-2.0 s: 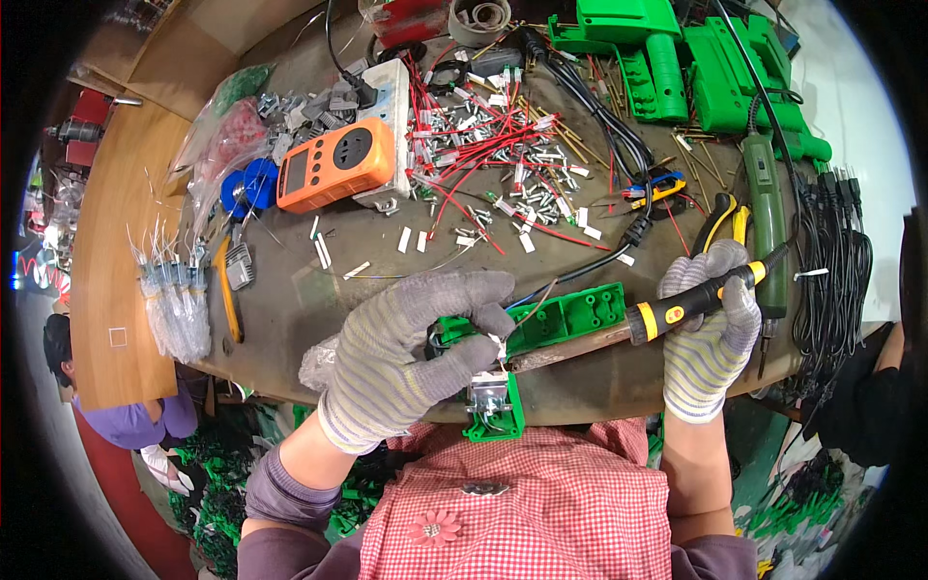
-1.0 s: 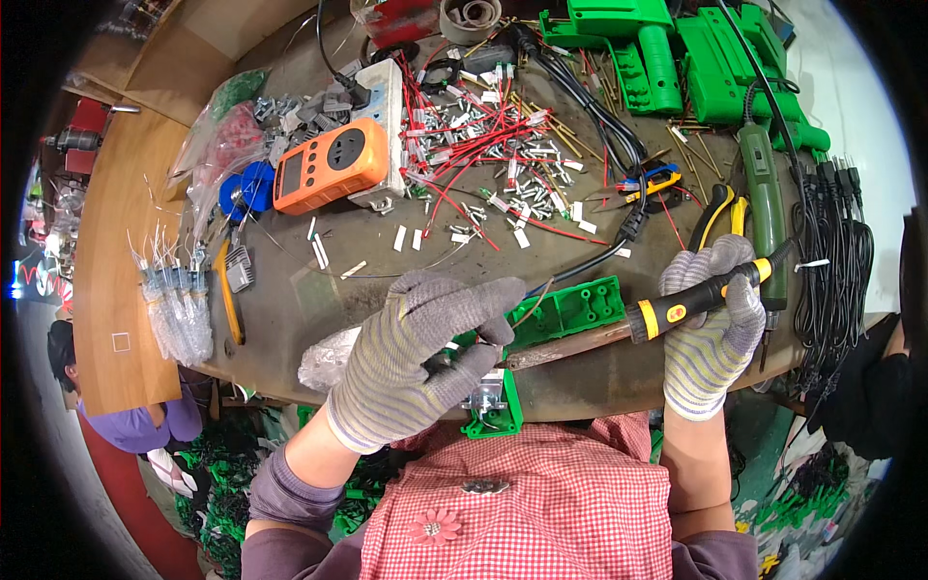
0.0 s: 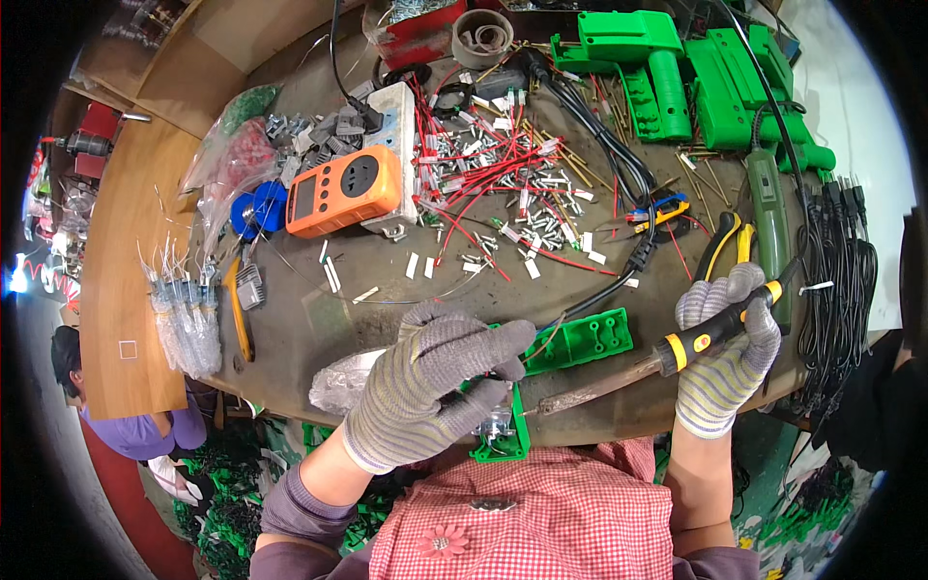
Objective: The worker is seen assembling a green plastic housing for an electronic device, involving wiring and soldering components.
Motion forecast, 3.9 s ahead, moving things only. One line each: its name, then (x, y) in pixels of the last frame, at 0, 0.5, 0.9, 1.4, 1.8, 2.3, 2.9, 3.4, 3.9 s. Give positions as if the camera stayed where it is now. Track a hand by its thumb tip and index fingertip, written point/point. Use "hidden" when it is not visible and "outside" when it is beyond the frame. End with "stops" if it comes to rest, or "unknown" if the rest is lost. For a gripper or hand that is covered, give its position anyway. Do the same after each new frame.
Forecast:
black and yellow soldering iron: (687, 347) (733, 332) (577, 77) (514, 76) stops
green lower housing half with wiring: (539, 351) (546, 347) (558, 344) (560, 347) (545, 360) (537, 352) (523, 342) stops
left hand: (495, 386)/(526, 333) (503, 389)/(522, 337) (509, 387)/(533, 334) (504, 382)/(533, 332) (488, 384)/(529, 326) (503, 398)/(518, 337) (494, 447)/(522, 425) (494, 451)/(523, 429) (491, 443)/(521, 429)
right hand: (762, 300)/(738, 285) (802, 284)/(782, 270) (627, 130)/(609, 74) (584, 287)/(580, 269) (542, 373)/(529, 315) (525, 385)/(529, 357) (515, 379)/(511, 365) (513, 410)/(513, 396) (507, 397)/(518, 378)

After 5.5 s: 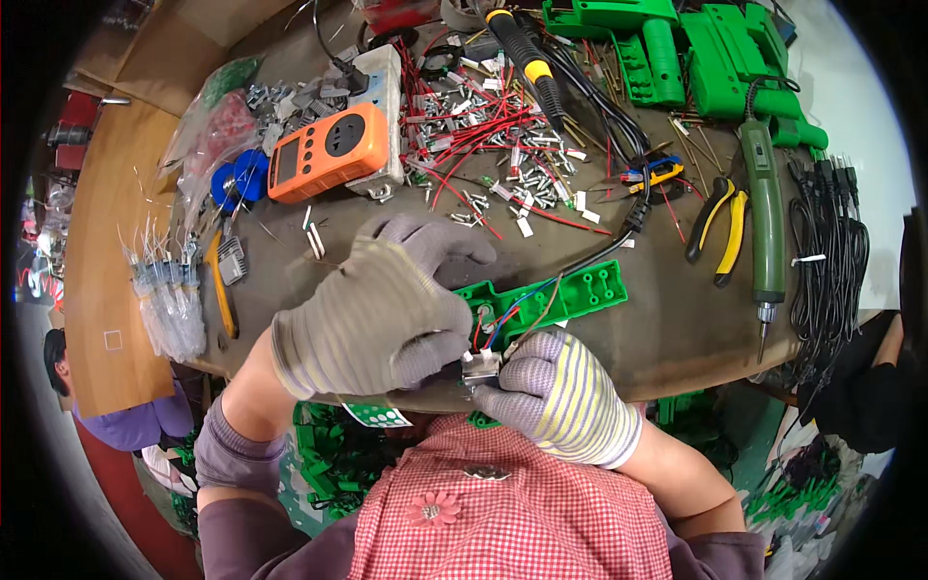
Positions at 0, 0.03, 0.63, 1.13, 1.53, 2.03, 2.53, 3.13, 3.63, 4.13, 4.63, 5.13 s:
green lower housing half with wiring: (515, 310) (515, 310) (515, 310) (540, 303) (540, 312) (548, 319) (494, 324) stops
black power cord: (624, 133) (624, 133) (624, 133) (634, 168) (648, 190) stops
green dot sticker sheet: (377, 415) (377, 415) hidden hidden hidden hidden hidden (403, 401) (380, 400) (387, 402) (420, 415) (408, 416)
left hand: (461, 353)/(440, 342) (456, 347)/(432, 337) (464, 361)/(460, 326) (495, 331)/(508, 314) (500, 363)/(517, 328) (511, 373)/(534, 333) (413, 362)/(400, 322) (364, 431)/(365, 402) (387, 431)/(385, 416) (402, 438)/(389, 429) (404, 455)/(392, 448) (429, 375)/(417, 306)
right hand: (498, 414)/(485, 397) (497, 414)/(486, 396) (562, 391)/(544, 376) (643, 299)/(647, 260) (649, 301)/(637, 281) (649, 311)/(638, 297) (562, 337)/(545, 312) (432, 403)/(403, 391) (382, 437)/(381, 423) (393, 448)/(385, 432) (464, 445)/(439, 439) (530, 395)/(532, 385)

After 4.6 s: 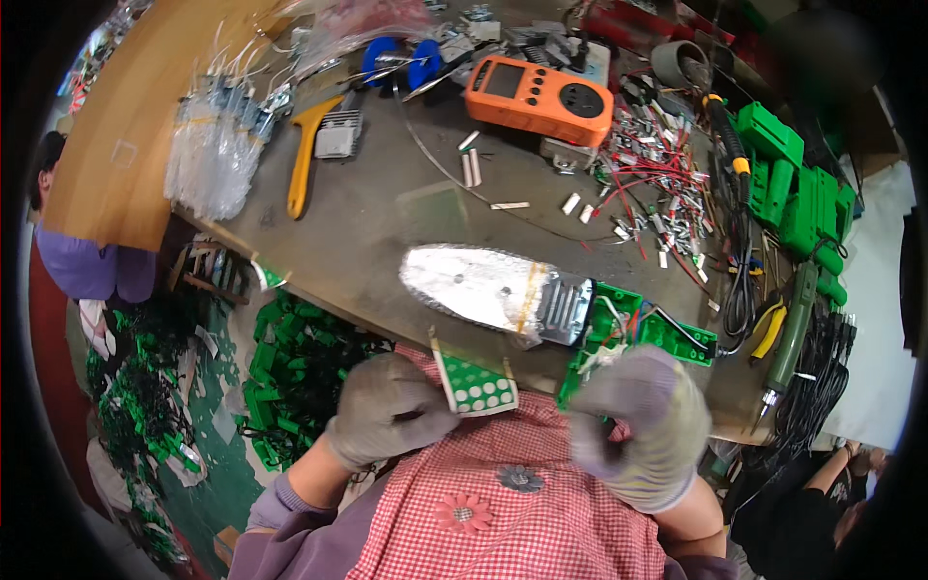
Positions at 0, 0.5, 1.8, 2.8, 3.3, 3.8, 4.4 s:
metal and ceramic thermostat switch: (602, 362) (602, 362) (602, 362) (612, 368) (613, 365) (611, 361) (618, 372)
grey finned plastic insert: hidden hidden (585, 188) (545, 403) (556, 394) (567, 384) (567, 384)
left hand: (456, 421)/(442, 411) (534, 348)/(561, 280) (599, 205)/(600, 159) (532, 413)/(549, 379) (532, 401)/(540, 378) (689, 382)/(462, 125) (631, 338)/(660, 296)
right hand: (573, 423)/(581, 409) (602, 398)/(611, 389) (648, 402)/(648, 391) (574, 425)/(591, 362) (570, 426)/(591, 359) (572, 420)/(592, 361) (726, 372)/(740, 350)

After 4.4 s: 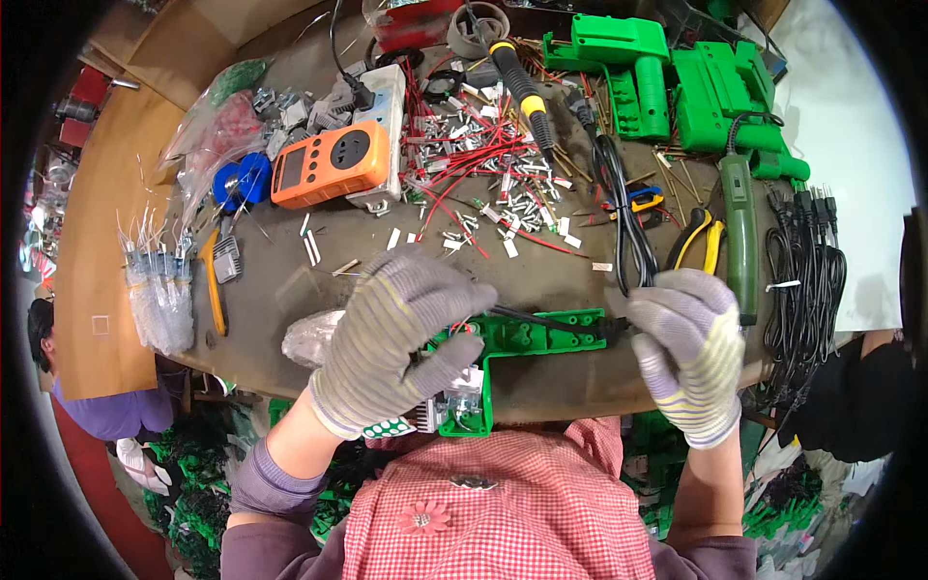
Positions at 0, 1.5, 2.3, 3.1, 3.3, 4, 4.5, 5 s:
left hand: (474, 352)/(489, 299) (457, 426)/(459, 378) (458, 427)/(457, 399) (462, 429)/(468, 374) (444, 425)/(436, 375) (462, 452)/(464, 439) (450, 441)/(449, 424) (437, 416)/(426, 393)
right hand: (637, 339)/(638, 311) (521, 397)/(486, 363) (486, 365)/(459, 304) (489, 438)/(450, 393) (482, 403)/(451, 354) (494, 413)/(463, 358) (498, 413)/(464, 373) (468, 407)/(464, 385)

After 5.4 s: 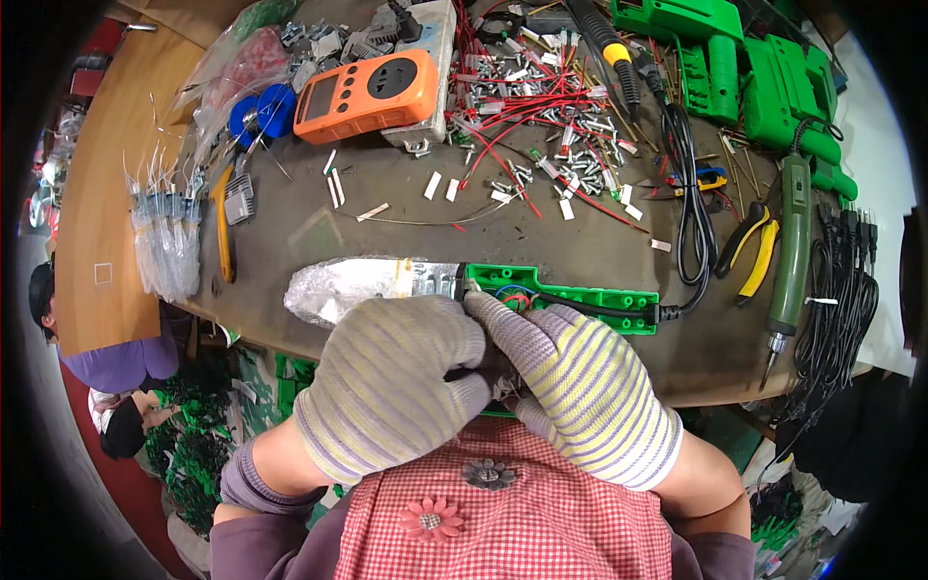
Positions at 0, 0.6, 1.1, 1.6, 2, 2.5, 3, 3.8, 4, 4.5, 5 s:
metal and ceramic thermostat switch: (505, 384) (502, 386) (514, 373) (508, 390) (492, 400) (485, 403) (497, 391) (518, 373) (524, 368) (518, 373) (515, 375)
left hand: (481, 387)/(462, 365) (477, 426)/(488, 361) (480, 410)/(485, 360) (481, 411)/(481, 378) (464, 420)/(462, 385) (450, 426)/(464, 389) (467, 422)/(478, 378) (486, 403)/(479, 377) (493, 400)/(509, 360) (495, 398)/(491, 369) (495, 397)/(494, 374)
right hand: (512, 387)/(475, 282) (503, 383)/(478, 295) (526, 409)/(492, 300) (493, 300)/(489, 262) (478, 323)/(484, 302) (482, 314)/(490, 295) (488, 338)/(490, 306) (513, 323)/(512, 306) (551, 305)/(534, 282) (530, 350)/(531, 308) (510, 343)/(532, 302)

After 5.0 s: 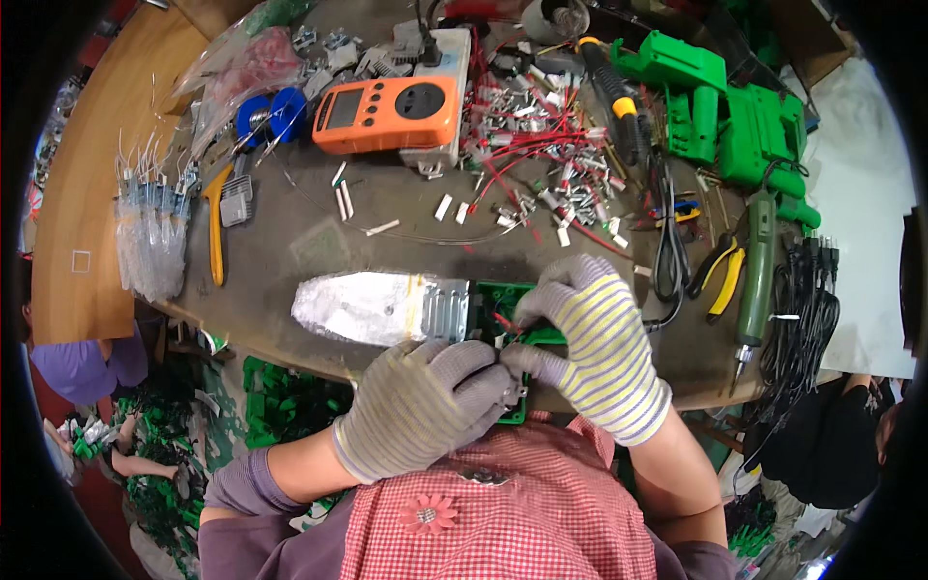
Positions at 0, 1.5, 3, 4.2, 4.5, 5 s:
green lower housing half with wiring: (529, 319) (529, 319) (543, 323) (489, 356) (493, 355) (534, 339)
bubble-wrapped heating plate: (381, 309) (381, 309) (381, 309) (381, 309) (381, 309) (357, 305)
metal and ceramic thermostat switch: (512, 386) (494, 379) (525, 381) hidden hidden hidden
green housing cover half: hidden (782, 134) (640, 368) (512, 344) (511, 343) (525, 330)
grey finned plastic insert: hidden hidden hidden (472, 394) (472, 394) (438, 387)
left hand: (493, 407)/(494, 385) (479, 406)/(498, 376) (498, 408)/(507, 372) (473, 397)/(497, 243) (466, 409)/(490, 248) (467, 437)/(523, 292)
right hand: (511, 356)/(532, 319) (785, 144)/(802, 111) (639, 298)/(611, 283) (482, 370)/(503, 266) (475, 353)/(516, 262) (554, 423)/(521, 391)

